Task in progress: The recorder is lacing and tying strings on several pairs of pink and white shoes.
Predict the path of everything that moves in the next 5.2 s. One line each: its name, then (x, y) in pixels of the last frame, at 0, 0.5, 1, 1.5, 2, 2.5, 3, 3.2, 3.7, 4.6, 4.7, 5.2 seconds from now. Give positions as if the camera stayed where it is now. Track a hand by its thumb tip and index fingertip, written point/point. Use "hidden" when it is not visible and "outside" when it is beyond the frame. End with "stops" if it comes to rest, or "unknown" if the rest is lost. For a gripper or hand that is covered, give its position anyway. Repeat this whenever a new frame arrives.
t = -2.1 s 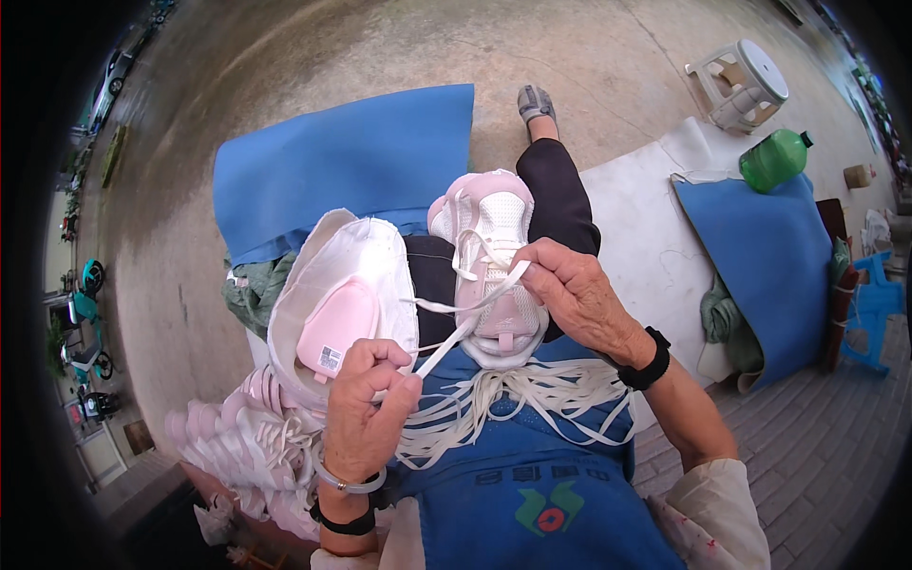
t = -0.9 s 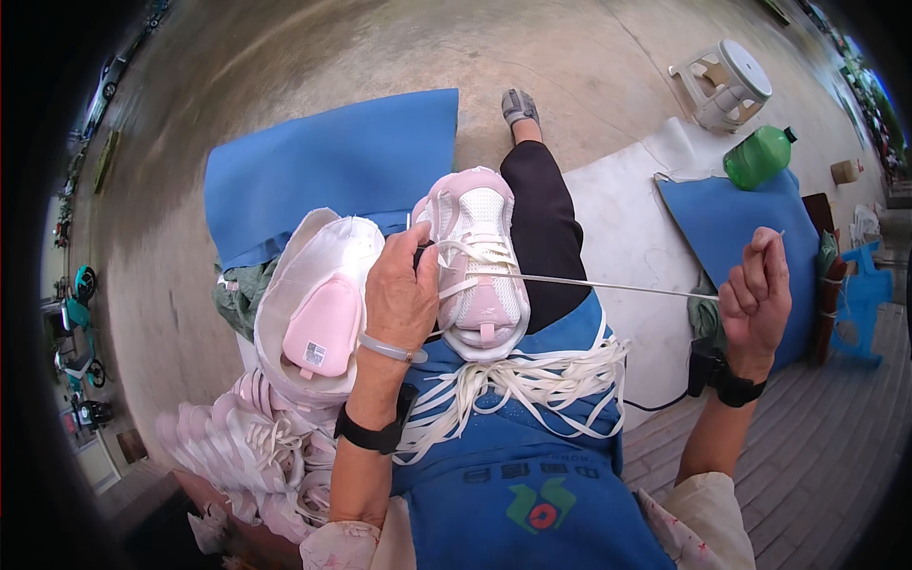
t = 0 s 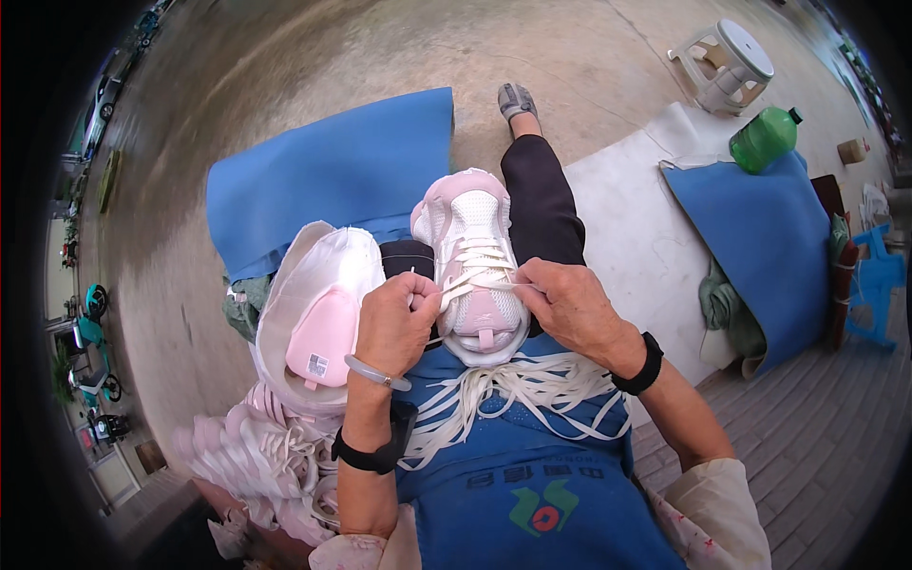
pink and white shoe upper: (476, 266) (476, 268) (473, 270) (465, 251) (469, 263) (477, 269) (484, 270) (485, 263) stops
white shoelace: (479, 272) (482, 277) (473, 282) (446, 284) (458, 275) (462, 282) (476, 272) (476, 267) (478, 266) stops
left hand: (436, 293)/(431, 294) (413, 277)/(415, 262) (412, 296)/(414, 306) (441, 313)/(488, 306) (408, 312)/(417, 315) (333, 318)/(338, 307) (472, 307)/(469, 304) (469, 306)/(465, 302) (473, 305)/(471, 301) (463, 299)/(465, 289) (473, 295)/(474, 286) (471, 293)/(471, 284)
right hand: (518, 290)/(526, 284) (549, 289)/(548, 289) (524, 258)/(520, 261) (459, 332)/(450, 315) (504, 314)/(491, 305) (539, 319)/(519, 326) (519, 310)/(511, 339) (515, 314)/(508, 345) (509, 317)/(503, 352) (507, 315)/(502, 351) (513, 315)/(504, 349) (509, 296)/(509, 286)

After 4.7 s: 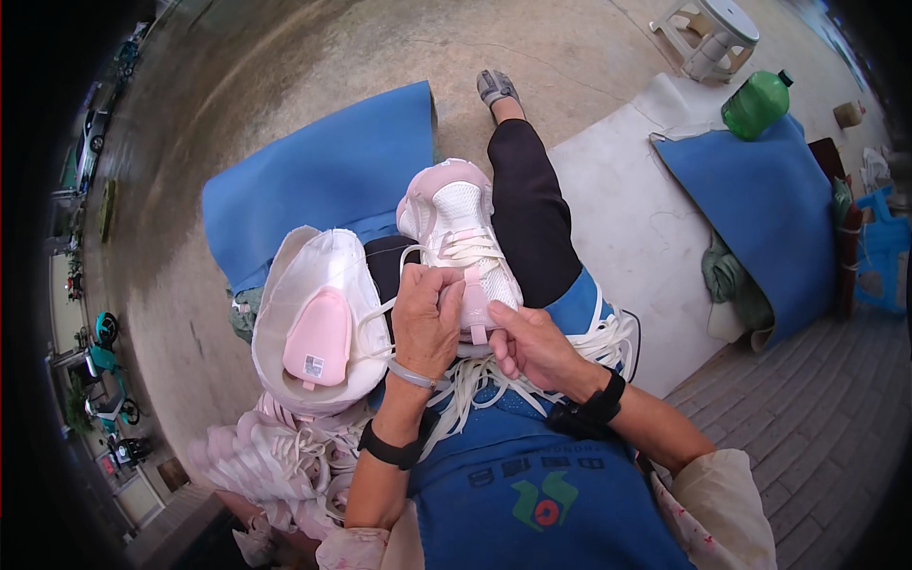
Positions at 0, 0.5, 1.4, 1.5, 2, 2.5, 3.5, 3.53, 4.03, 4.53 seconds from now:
pink and white shoe upper: (463, 251) (461, 252) (449, 263) (457, 259) (464, 259) (465, 255) stops
white shoelace: (463, 254) (462, 249) (464, 268) (469, 265) (478, 266) (471, 263) (468, 258) stops
left hand: (458, 285)/(458, 275) (457, 282)/(455, 274) (417, 302)/(410, 288) (420, 300)/(418, 293) (359, 326)/(355, 328) (436, 315)/(428, 300) (448, 289)/(435, 297) (447, 287)/(434, 296) (457, 290)/(440, 293) (466, 289)/(450, 297)
right hand: (500, 302)/(493, 337) (493, 283)/(493, 273) (747, 147)/(737, 162) (751, 153)/(743, 169) (754, 179)/(752, 194) (518, 278)/(519, 261) (491, 288)/(498, 276) (490, 286)/(498, 273) (476, 284)/(484, 259) (475, 286)/(486, 280)

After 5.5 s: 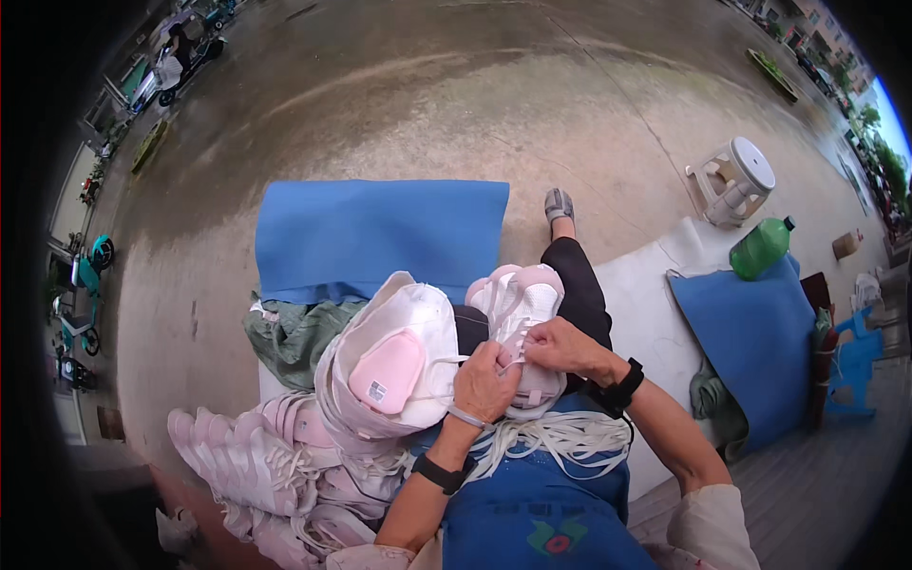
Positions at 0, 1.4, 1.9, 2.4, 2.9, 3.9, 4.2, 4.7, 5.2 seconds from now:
white shoelace: (522, 339) (536, 334) (539, 341) (542, 347) (539, 347) (542, 347) (540, 348) (538, 343) (536, 342)
left hand: (517, 364)/(503, 361) (525, 355)/(528, 346) (523, 353)/(512, 360) (525, 363)/(515, 361) (501, 396)/(493, 386) (481, 354)/(485, 343) (496, 366)/(503, 362) (492, 364)/(495, 358) (499, 358)/(497, 351)
right hand: (529, 354)/(537, 358) (546, 352)/(549, 345) (560, 370)/(560, 353) (617, 365)/(617, 359) (575, 372)/(577, 365) (601, 367)/(604, 358) (583, 380)/(577, 373) (536, 389)/(529, 368) (542, 366)/(543, 361)

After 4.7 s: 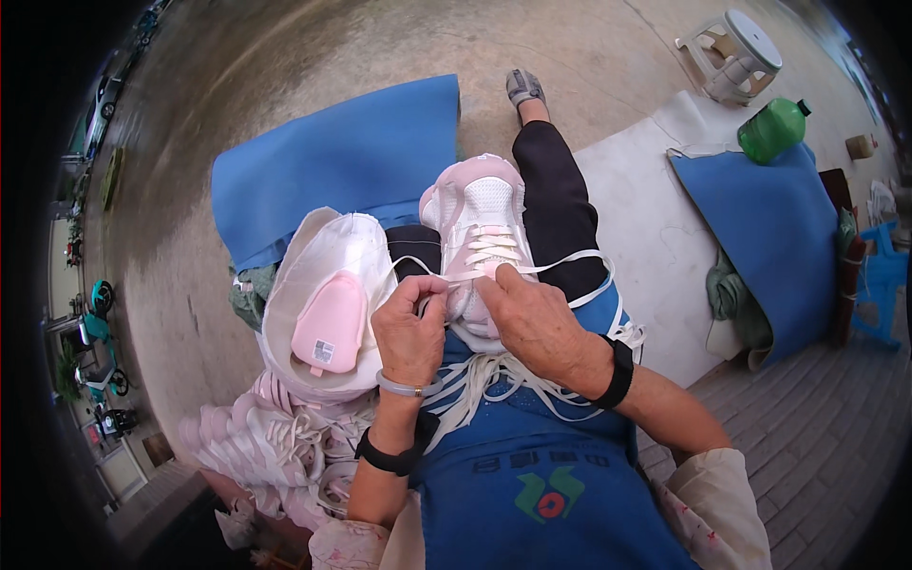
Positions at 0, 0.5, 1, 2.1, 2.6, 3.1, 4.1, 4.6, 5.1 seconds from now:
white shoelace: (492, 254) (488, 253) (494, 256) (490, 254) (493, 252) (493, 250) (492, 259) (496, 259) (483, 271)
left hand: (439, 291)/(442, 282) (447, 282)/(443, 273) (449, 281)/(447, 275) (451, 294)/(452, 270) (453, 289)/(462, 264) (464, 282)/(473, 274) (453, 341)/(454, 330) (466, 355)/(468, 332) (343, 309)/(376, 293)
right hand: (498, 312)/(485, 288) (499, 284)/(501, 277) (550, 286)/(543, 268) (532, 281)/(539, 273) (535, 282)/(534, 262) (528, 285)/(526, 273) (466, 374)/(456, 362) (472, 371)/(456, 348) (610, 300)/(598, 303)

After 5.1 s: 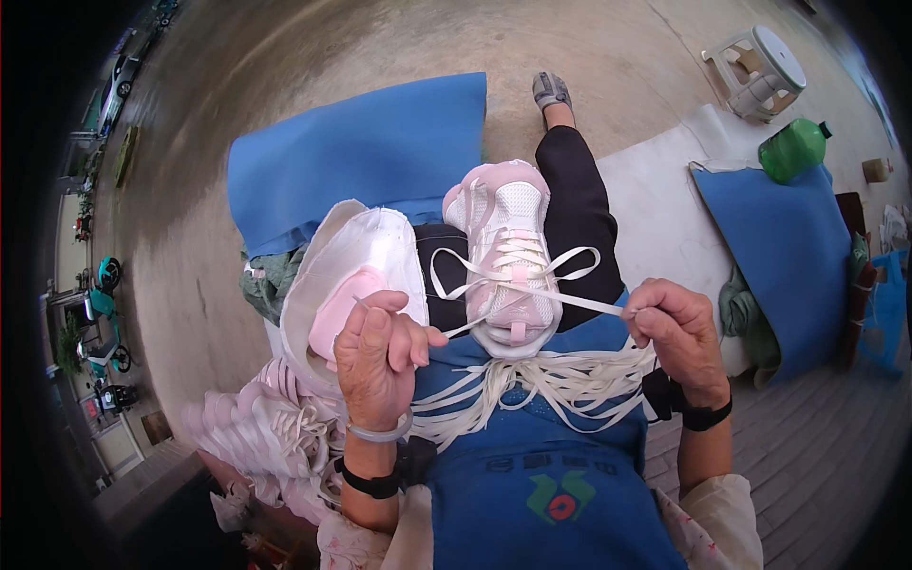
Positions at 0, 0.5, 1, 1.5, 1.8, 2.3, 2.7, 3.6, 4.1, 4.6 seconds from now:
left hand: (370, 307)/(405, 292) (434, 353)/(440, 342) (470, 322)/(470, 318) (463, 304)/(466, 296) (463, 296)/(465, 291) (467, 289)/(466, 287) (478, 289)/(478, 290) (479, 305)/(481, 281) (481, 309)/(492, 292) (540, 324)/(543, 311)
right hand: (637, 315)/(626, 317) (611, 331)/(609, 327) (584, 302)/(581, 297) (570, 295)/(572, 290) (571, 301)/(571, 297) (569, 292)/(574, 293) (568, 303)/(572, 302) (563, 300)/(564, 295) (559, 312)/(564, 293) (562, 312)/(558, 299)

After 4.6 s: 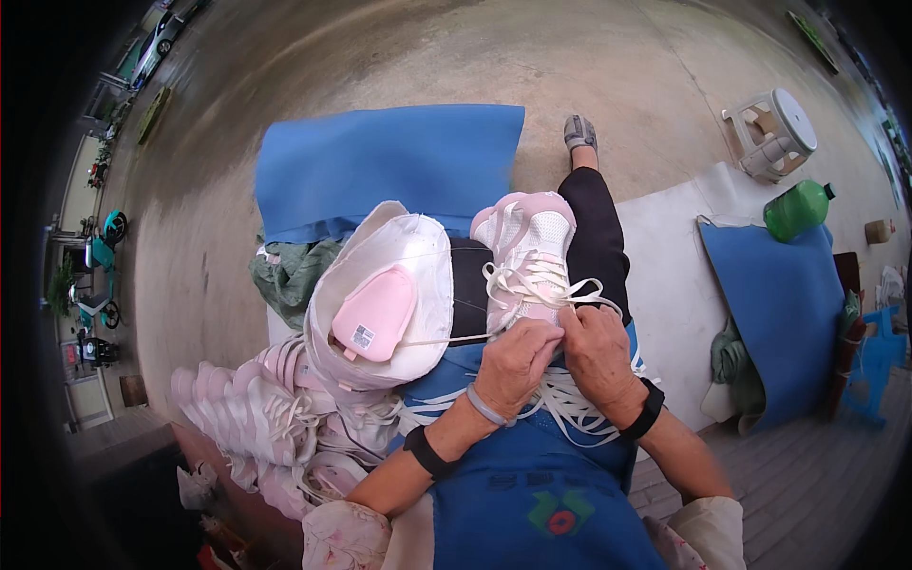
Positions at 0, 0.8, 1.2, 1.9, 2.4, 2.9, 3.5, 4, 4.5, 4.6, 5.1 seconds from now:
pink and white shoe upper: (532, 274) (529, 281) (528, 285) (492, 308) (388, 283) stops
stack of pink and white shoe uppers: (487, 229) (487, 229) (487, 229) (539, 309) (523, 280) (508, 272) (487, 284) (484, 292) (511, 285) (517, 282) (521, 277)
left hand: (550, 343)/(555, 330) (486, 259)/(483, 246) (538, 387)/(537, 365) (443, 316)/(450, 299) (339, 303)/(324, 282) (491, 284)/(473, 276) (438, 209)/(430, 224) (477, 245)/(470, 261) (493, 236)/(473, 234) (499, 252)/(477, 244) (492, 324)/(495, 306)
right hand: (570, 335)/(568, 323) (576, 247)/(583, 226) (543, 254)/(565, 234) (545, 279)/(552, 277) (552, 309)/(564, 292) (553, 303)/(560, 286) (520, 341)/(521, 317) (521, 357)/(523, 334) (547, 362)/(548, 343) (552, 353)/(553, 339) (569, 316)/(566, 302)

